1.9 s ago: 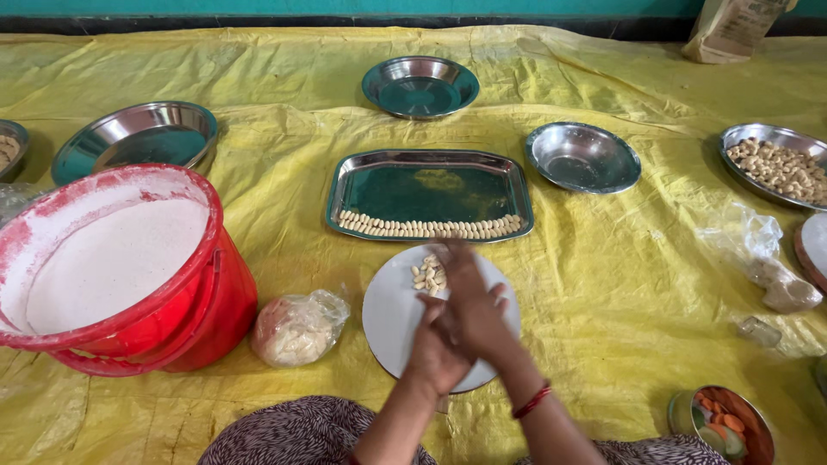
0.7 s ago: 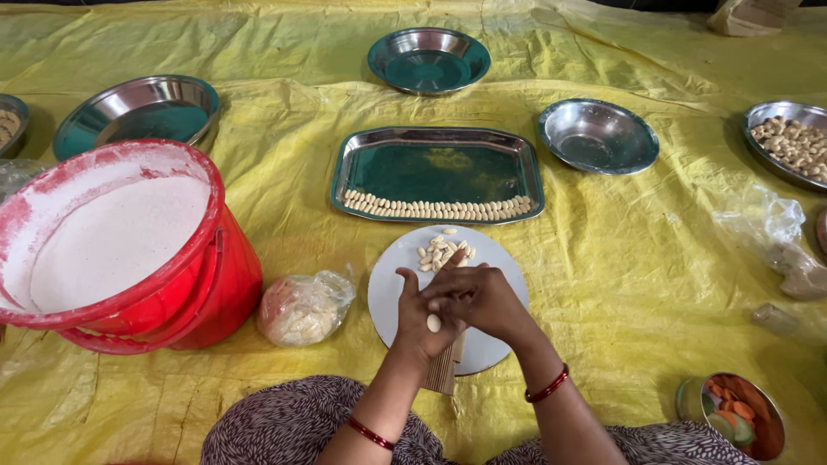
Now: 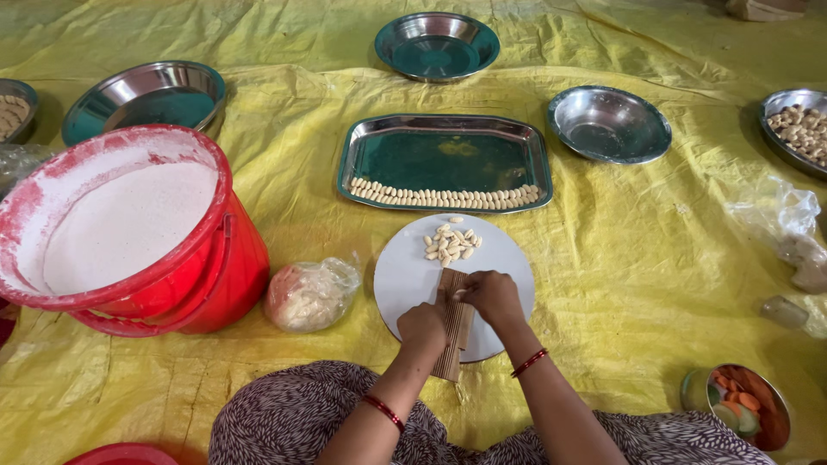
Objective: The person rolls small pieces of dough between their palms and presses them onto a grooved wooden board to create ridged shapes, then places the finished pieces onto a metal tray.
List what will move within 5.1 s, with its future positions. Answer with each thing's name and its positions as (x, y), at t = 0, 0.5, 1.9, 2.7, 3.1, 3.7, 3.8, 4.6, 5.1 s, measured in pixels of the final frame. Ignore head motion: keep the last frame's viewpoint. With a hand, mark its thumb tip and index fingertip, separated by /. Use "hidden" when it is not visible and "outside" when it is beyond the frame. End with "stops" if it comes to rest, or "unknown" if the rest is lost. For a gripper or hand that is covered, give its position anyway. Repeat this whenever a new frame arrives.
small dough piece: (459, 294) hidden hidden hidden hidden hidden hidden (475, 270) (475, 270)
small dough piece: hidden hidden (453, 282) hidden hidden (439, 326) (443, 328) hidden hidden
left hand: (445, 338)/(440, 290) (438, 321)/(441, 284) (436, 273)/(447, 284) (408, 272)/(470, 250) (400, 282)/(453, 252) (395, 283)/(447, 261) (400, 284)/(456, 259) (406, 273)/(455, 274) (377, 260)/(421, 245)
right hand: (457, 296)/(464, 289) (455, 298)/(462, 278) (458, 292)/(457, 276) (389, 334)/(389, 262) (367, 366)/(359, 283) (556, 237)/(570, 209) (555, 242)/(567, 212) (400, 325)/(387, 294) (422, 311)/(420, 295)

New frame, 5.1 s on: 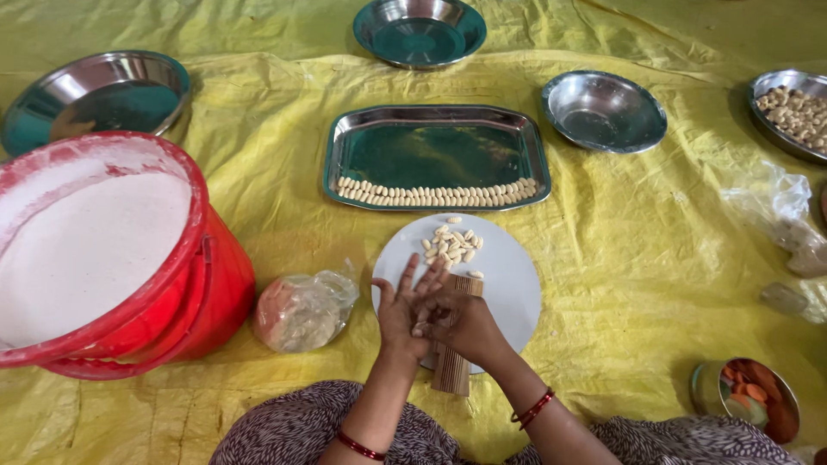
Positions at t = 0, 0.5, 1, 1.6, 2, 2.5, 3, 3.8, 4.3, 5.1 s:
small dough piece: (476, 274) (476, 274) (476, 274) (476, 274) (476, 274) (476, 274) (476, 274) (478, 270) (479, 267) (535, 173)
left hand: (372, 276)/(418, 256) (456, 345)/(449, 315) (437, 353)/(434, 334) (489, 401)/(495, 400) (534, 464)/(530, 441) outside/(531, 449) (473, 464)/(466, 453) (422, 273)/(427, 269) (416, 264)/(419, 258) (417, 263)/(419, 256)
right hand: (425, 332)/(422, 315) (484, 295)/(484, 285) (461, 305)/(475, 280) (635, 268)/(623, 257) outside outside outside (483, 273)/(473, 266) (482, 274)/(481, 259) (539, 168)/(542, 166)

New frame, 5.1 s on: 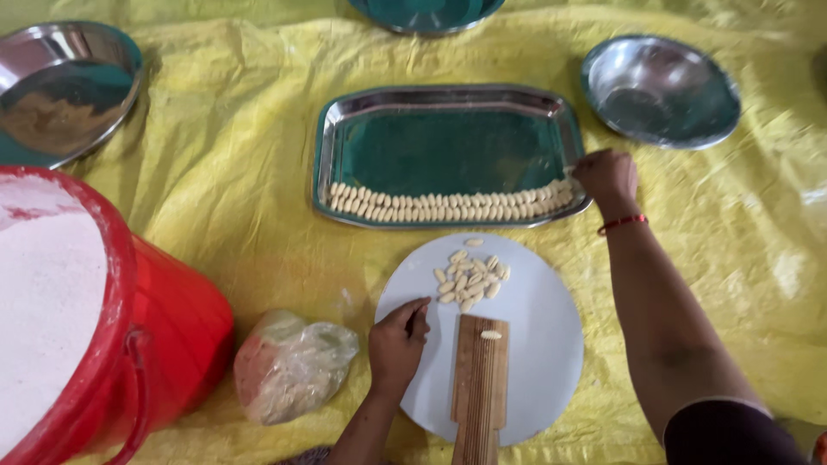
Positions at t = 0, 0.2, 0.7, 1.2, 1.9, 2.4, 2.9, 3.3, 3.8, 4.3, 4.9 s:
small dough piece: (474, 242) (474, 242) (474, 242) (473, 234) (554, 160) (556, 163) (558, 166) (560, 170) hidden hidden hidden
small dough piece: hidden (491, 256) (491, 256) (491, 256) (491, 256) (491, 256) (491, 256) (493, 256) (539, 178) stops
right hand: (575, 166)/(579, 164) (568, 169)/(574, 164) (553, 157)/(554, 158) (472, 241)/(471, 232) (554, 159)/(557, 153) (549, 170)/(551, 162) (542, 162)/(543, 158) (492, 265)/(489, 250) (543, 175)/(543, 171) (548, 163)/(544, 167) (530, 191)/(526, 187)

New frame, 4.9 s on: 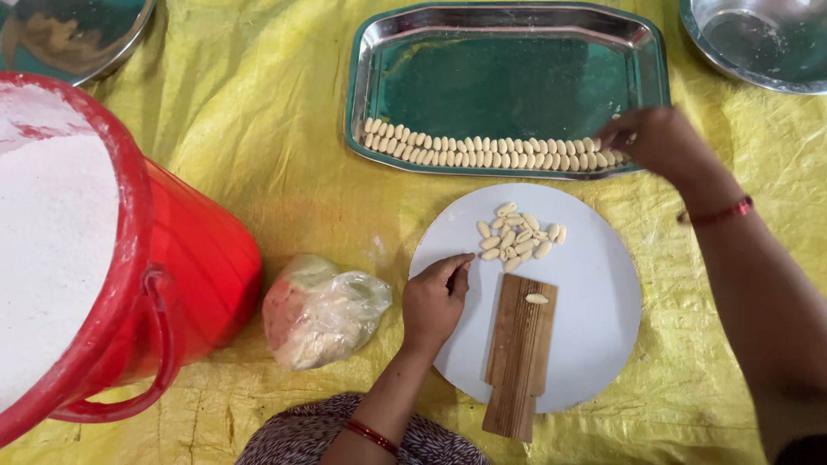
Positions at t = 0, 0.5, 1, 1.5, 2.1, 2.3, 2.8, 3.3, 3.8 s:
small dough piece: (562, 235) (567, 236) (612, 121) hidden hidden hidden hidden hidden hidden
small dough piece: (553, 231) (553, 231) (553, 231) (553, 231) (553, 231) (553, 231) (553, 231) (607, 132) (614, 111)
right hand: (603, 142)/(598, 137) (567, 244)/(575, 225) (620, 116)/(617, 119) (638, 117)/(616, 124) (639, 119)/(612, 118) (642, 121)/(609, 119) (565, 217)/(554, 204) (609, 132)/(616, 125) (629, 105)/(623, 104)

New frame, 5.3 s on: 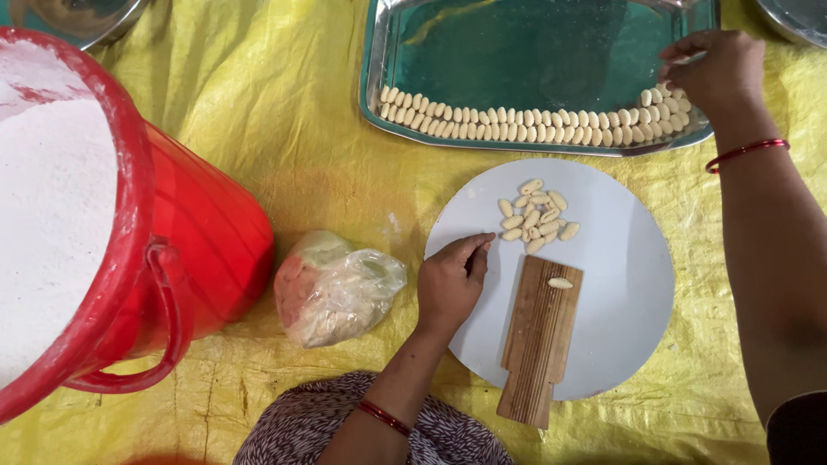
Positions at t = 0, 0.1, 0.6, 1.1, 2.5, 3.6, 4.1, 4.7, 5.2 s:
left hand: (484, 247)/(489, 235) (485, 249)/(489, 236) (485, 252)/(490, 236) (481, 251)/(483, 237) (484, 247)/(488, 235) (509, 314)/(510, 284) (518, 353)/(524, 315) (500, 361)/(501, 320) (501, 359)/(503, 317)
right hand: (665, 64)/(668, 60) (654, 76)/(661, 71) (648, 89)/(651, 91) (630, 100)/(640, 94) (645, 88)/(648, 84) (807, 352)/(798, 332) (757, 342)/(752, 327) (794, 329)/(804, 301) outside

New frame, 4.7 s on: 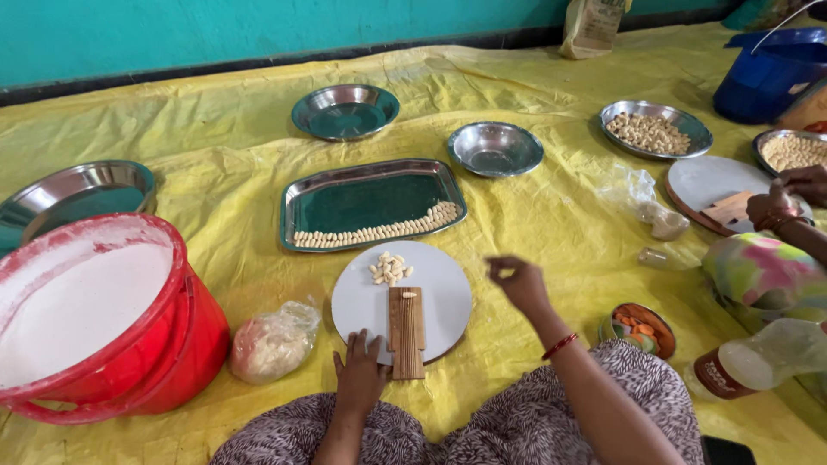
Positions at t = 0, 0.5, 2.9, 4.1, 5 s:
small dough piece: (410, 294) (410, 294) (410, 294) (427, 203) hidden
left hand: (386, 366)/(379, 338) (387, 367)/(381, 337) (373, 320)/(383, 320) (377, 284)/(377, 293) (378, 283)/(375, 289)
right hand: (491, 272)/(489, 259) (651, 242)/(605, 236) (488, 242)/(480, 223) (428, 205)/(427, 199) (428, 203)/(423, 205)

